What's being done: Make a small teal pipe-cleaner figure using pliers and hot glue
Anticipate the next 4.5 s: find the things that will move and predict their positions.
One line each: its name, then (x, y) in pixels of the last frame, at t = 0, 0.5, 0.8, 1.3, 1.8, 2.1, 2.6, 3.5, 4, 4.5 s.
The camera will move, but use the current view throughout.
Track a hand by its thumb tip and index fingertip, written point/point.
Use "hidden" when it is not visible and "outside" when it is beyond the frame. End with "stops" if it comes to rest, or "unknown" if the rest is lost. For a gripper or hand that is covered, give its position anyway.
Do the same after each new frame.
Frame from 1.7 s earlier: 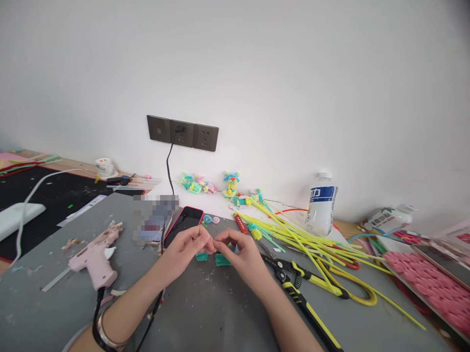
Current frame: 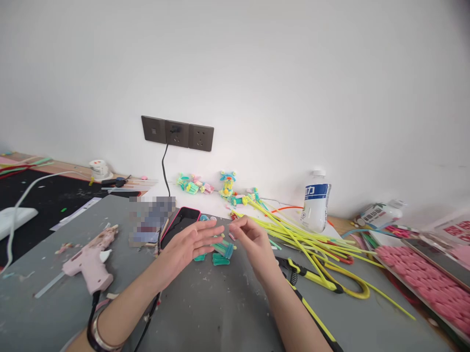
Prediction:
small teal pipe-cleaner piece: (200, 257) (200, 257) (200, 257) (200, 257) (200, 257) (200, 257) (200, 257) (200, 257) (198, 253) (214, 247)
left hand: (198, 227)/(217, 223) (196, 221)/(205, 228) (197, 221)/(210, 224) (212, 241)/(213, 254) (212, 242)/(211, 254) (213, 243)/(212, 255) (212, 243)/(211, 254) (202, 238)/(202, 244) (208, 257)/(199, 252) (213, 248)/(213, 250)
right hand: (232, 223)/(233, 232) (273, 219)/(275, 219) (272, 219)/(265, 214) (212, 246)/(209, 245) (214, 241)/(216, 251) (220, 237)/(219, 246) (248, 222)/(255, 237) (265, 216)/(265, 229) (262, 214)/(264, 229) (227, 238)/(213, 252)

